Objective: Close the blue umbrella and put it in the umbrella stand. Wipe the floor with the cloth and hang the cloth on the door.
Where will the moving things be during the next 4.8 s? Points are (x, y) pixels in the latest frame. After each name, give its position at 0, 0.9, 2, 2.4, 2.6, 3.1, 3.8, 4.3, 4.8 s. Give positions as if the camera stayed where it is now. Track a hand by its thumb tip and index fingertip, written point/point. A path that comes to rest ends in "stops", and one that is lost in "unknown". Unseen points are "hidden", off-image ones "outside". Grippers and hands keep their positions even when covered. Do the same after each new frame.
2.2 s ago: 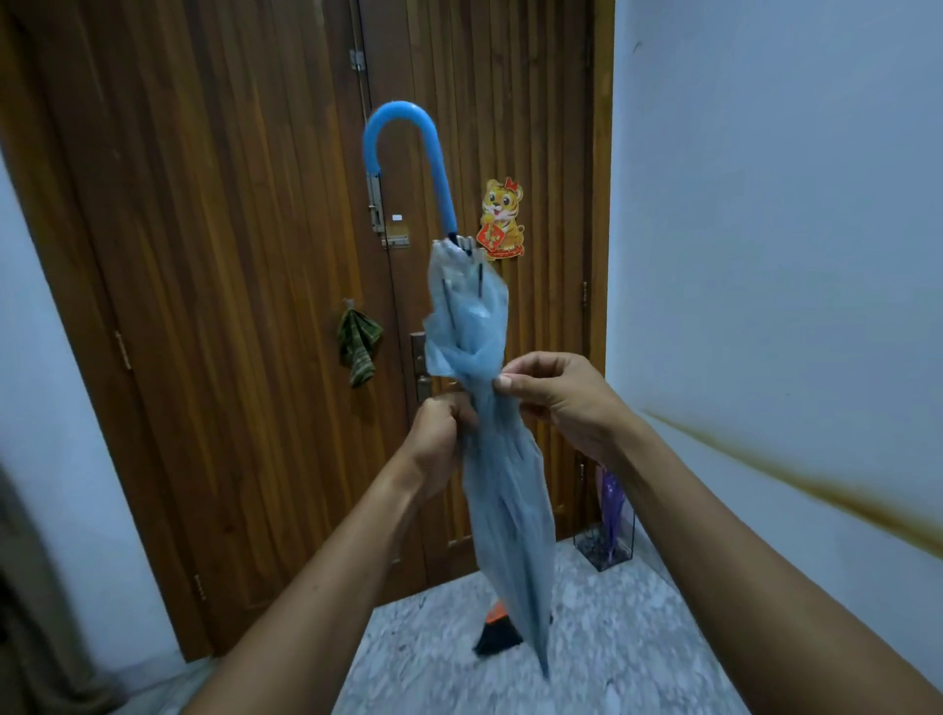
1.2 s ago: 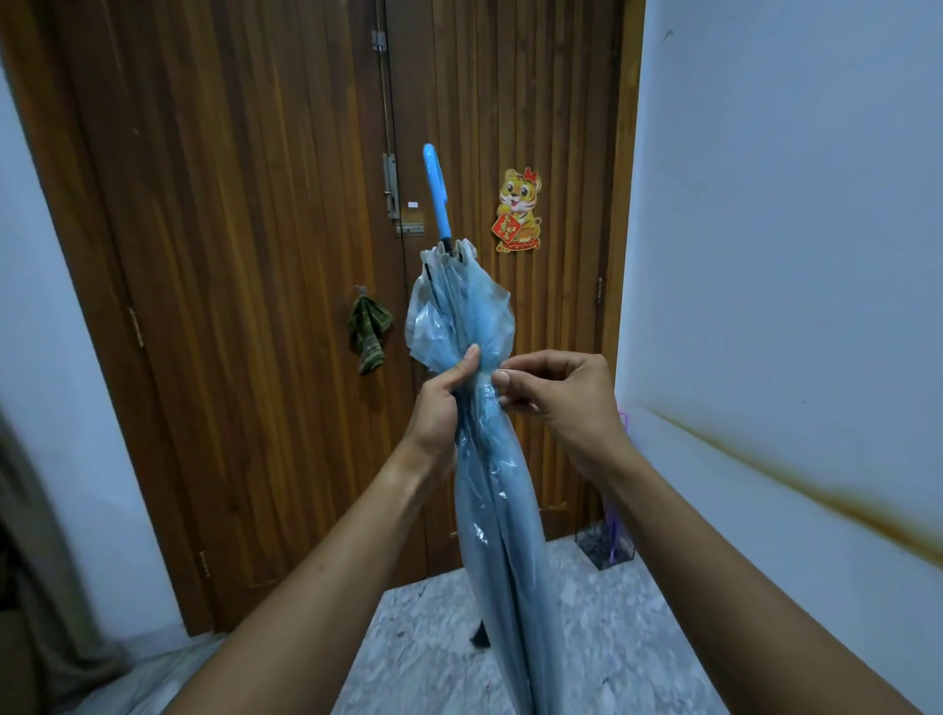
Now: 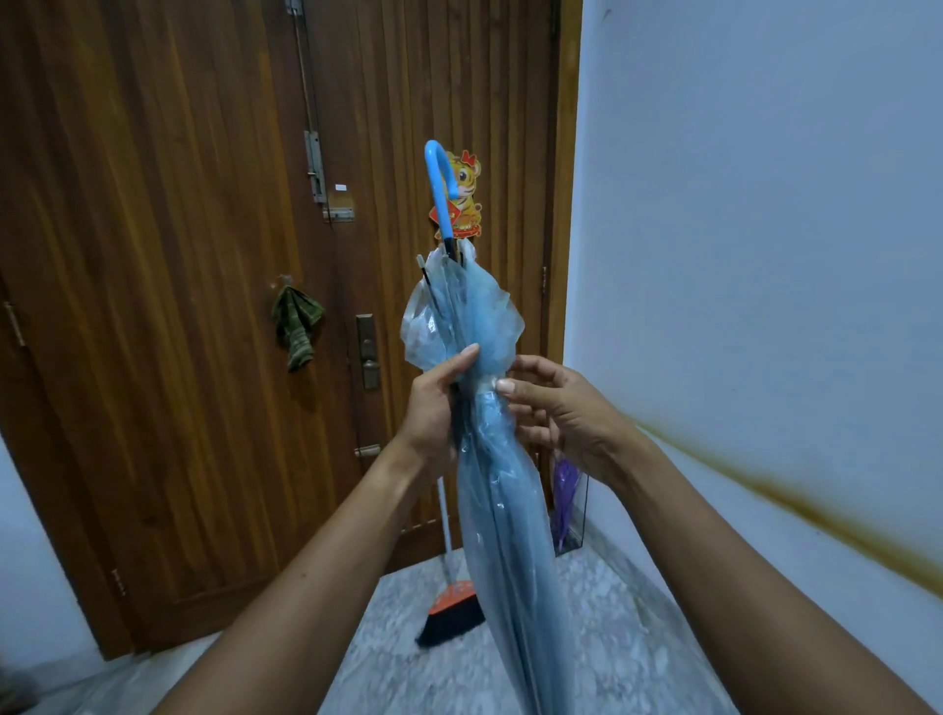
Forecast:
blue translucent umbrella: (486, 427) (543, 343) (557, 398) (551, 438) (548, 432) (543, 406) (535, 412) stops
left hand: (477, 350)/(501, 346) (541, 326)/(541, 323) (556, 395)/(554, 395) (549, 434)/(547, 434) (547, 428)/(547, 428) (522, 408)/(520, 408) (397, 338)/(397, 334) (346, 307)/(341, 304) (297, 302)/(289, 297)
right hand: (497, 387)/(495, 369) (546, 341)/(546, 333) (559, 402)/(560, 402) (552, 439)/(555, 442) (549, 436)/(552, 438) (536, 413)/(539, 413) (413, 347)/(412, 345) (361, 308)/(359, 307) (313, 306)/(314, 304)

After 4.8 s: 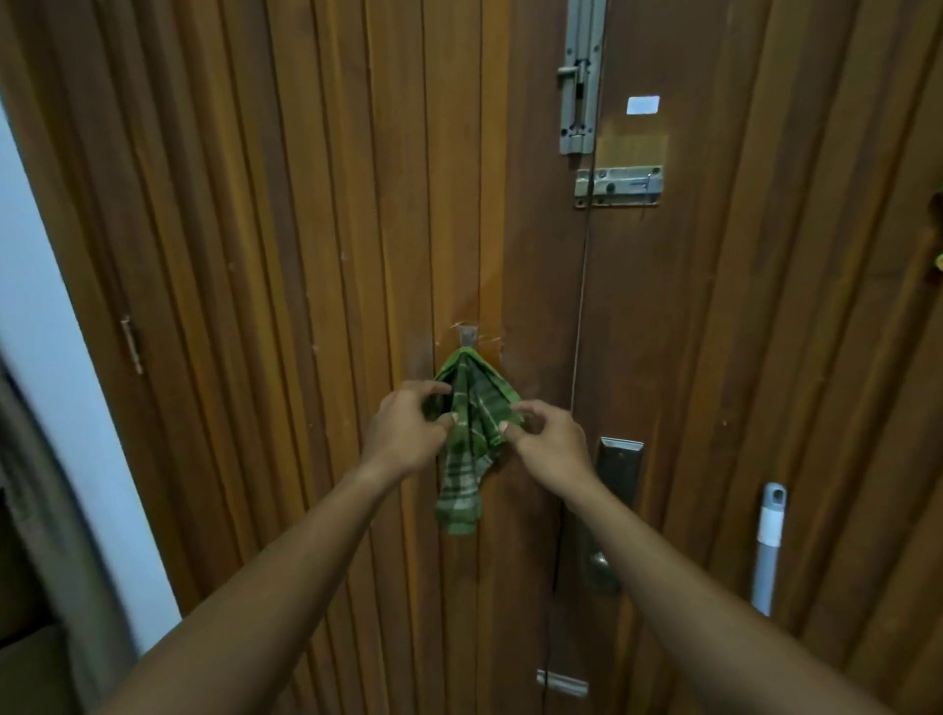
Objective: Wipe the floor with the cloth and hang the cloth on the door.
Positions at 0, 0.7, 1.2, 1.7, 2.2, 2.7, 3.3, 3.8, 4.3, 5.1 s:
green plaid cloth: (470, 431) (453, 411) (582, 562) hidden hidden outside outside outside outside outside
left hand: (462, 408)/(451, 387) (441, 332)/(442, 321) (607, 456)/(592, 448) unknown
right hand: (500, 421)/(507, 408) (508, 360)/(504, 365) (700, 518)/(694, 508) unknown

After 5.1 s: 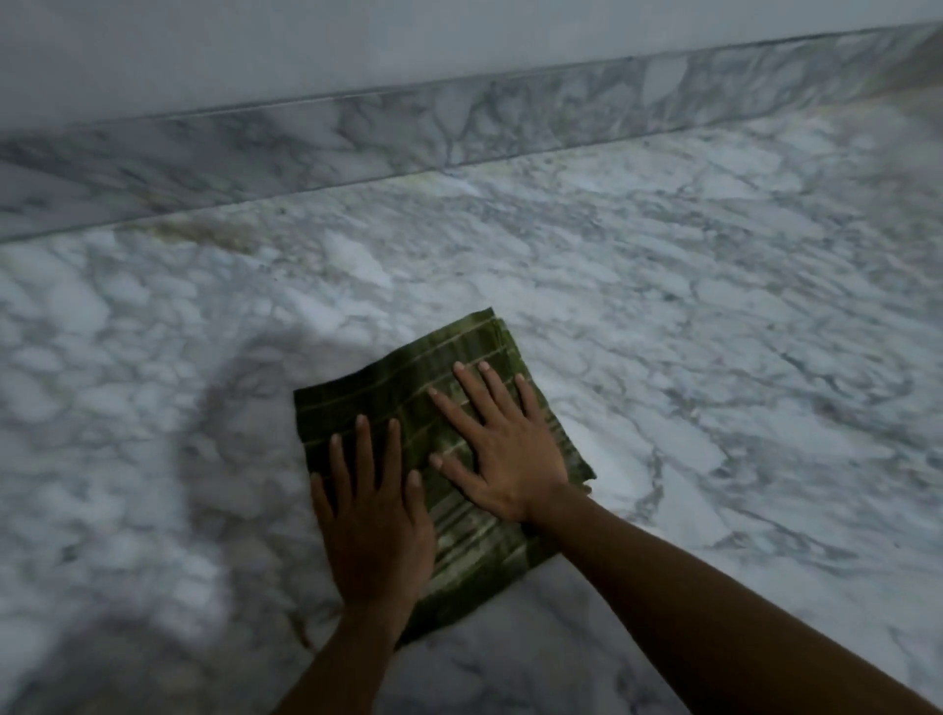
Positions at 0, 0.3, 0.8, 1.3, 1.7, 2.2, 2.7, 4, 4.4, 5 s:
green plaid cloth: (438, 464) (495, 428) (700, 256) (811, 220) (859, 278) (777, 362) (567, 483) (91, 693) (459, 581) (663, 599)
left hand: (410, 476)/(387, 428) (477, 417)/(445, 381) (695, 258)/(671, 228) (806, 223)/(787, 199) (850, 286)/(839, 253) (757, 363)/(743, 325) (541, 481)/(509, 436) outside/(28, 710) (443, 598)/(411, 548) (645, 621)/(625, 553)
right hand: (437, 451)/(436, 387) (504, 408)/(478, 365) (713, 236)/(702, 198) (829, 205)/(828, 175) (875, 265)/(879, 233) (798, 355)/(809, 308) (576, 508)/(556, 405) outside/(47, 647) (480, 596)/(453, 517) (671, 658)/(653, 541)

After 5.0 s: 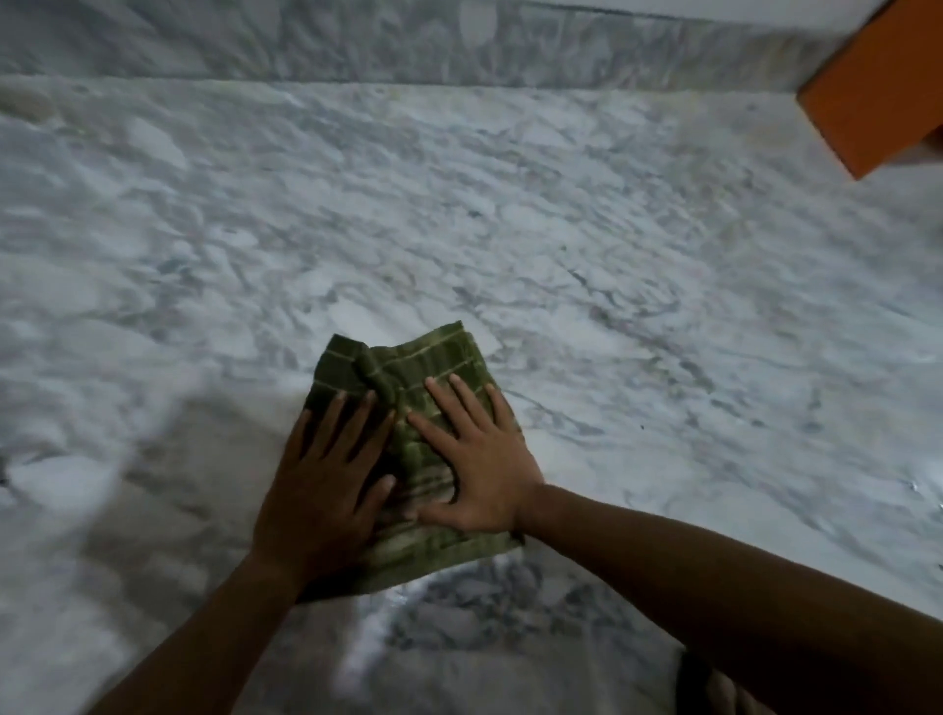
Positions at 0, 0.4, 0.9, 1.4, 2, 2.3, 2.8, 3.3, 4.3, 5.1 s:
green plaid cloth: (410, 457) (490, 368) (669, 262) (674, 364) (313, 558) outside outside (614, 468) hidden hidden
left hand: (386, 473)/(383, 419) (500, 390)/(470, 357) (667, 280)/(647, 260) (658, 385)/(647, 355) (299, 619)/(272, 563) outside outside (617, 504)/(592, 460) unknown
right hand: (406, 506)/(409, 406) (517, 392)/(498, 330) (679, 276)/(675, 235) (678, 376)/(681, 333) (341, 616)/(311, 528) outside outside (627, 481)/(609, 437) unknown

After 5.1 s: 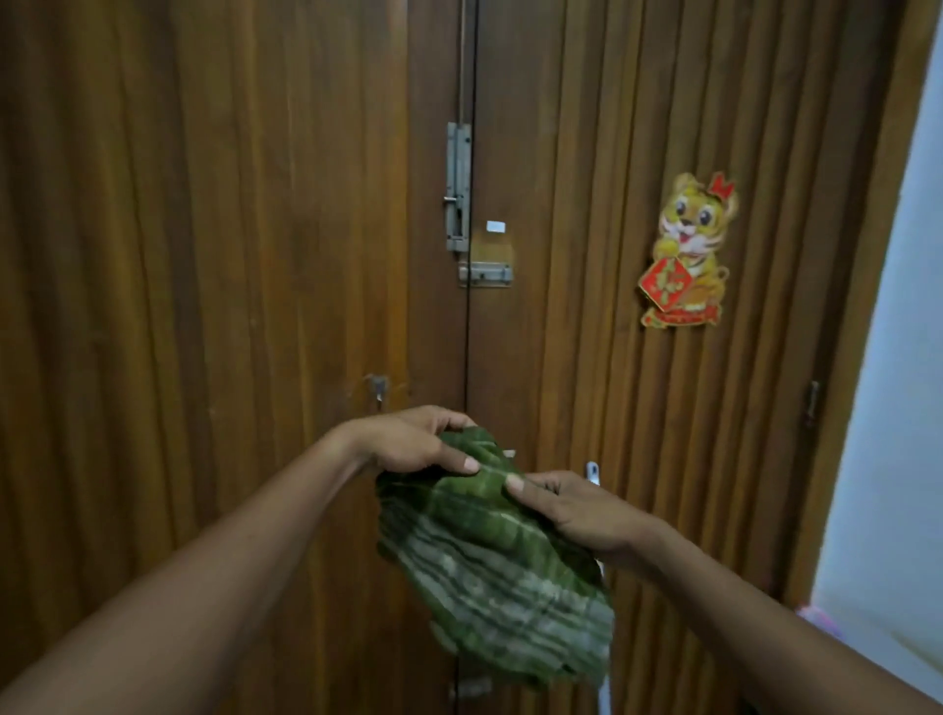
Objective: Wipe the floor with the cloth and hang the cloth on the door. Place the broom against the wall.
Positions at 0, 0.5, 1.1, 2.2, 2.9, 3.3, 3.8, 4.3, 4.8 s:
green plaid cloth: (494, 557) (420, 509) (379, 440) (379, 464) (379, 464) (379, 464) (379, 464) hidden hidden
broom with orange head and gray handle: (603, 649) (603, 649) (603, 649) (603, 649) (603, 649) (626, 631) (656, 653) outside outside
left hand: (477, 463)/(484, 453) (403, 446)/(411, 440) (355, 392)/(368, 375) (471, 615)/(474, 618) (610, 575)/(602, 563) (607, 572)/(600, 572) (648, 604)/(648, 615) outside outside
right hand: (500, 484)/(490, 513) (424, 451)/(441, 464) (391, 389)/(395, 384) (504, 571)/(504, 557) (622, 538)/(614, 541) (600, 536)/(601, 538) (644, 570)/(642, 557) (729, 690)/(717, 664) outside

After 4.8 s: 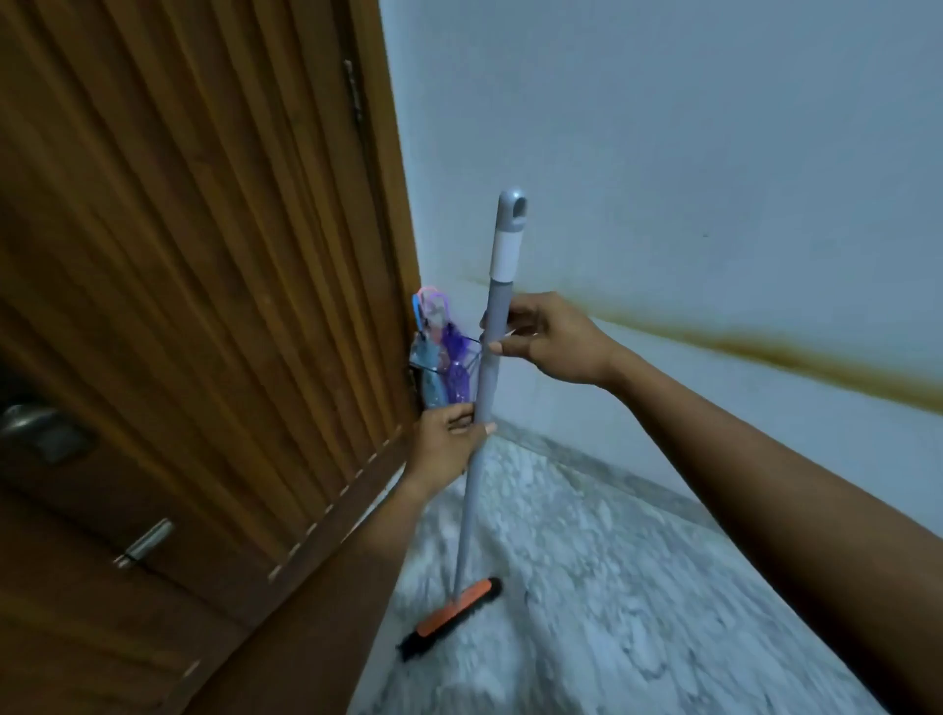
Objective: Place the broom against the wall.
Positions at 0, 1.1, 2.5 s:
broom with orange head and gray handle: (476, 472) (753, 427) (712, 372)
left hand: (489, 429)/(487, 422) (832, 359)/(825, 372) (753, 302)/(740, 304)
right hand: (495, 346)/(487, 333) (850, 317)/(859, 316) (765, 255)/(773, 271)

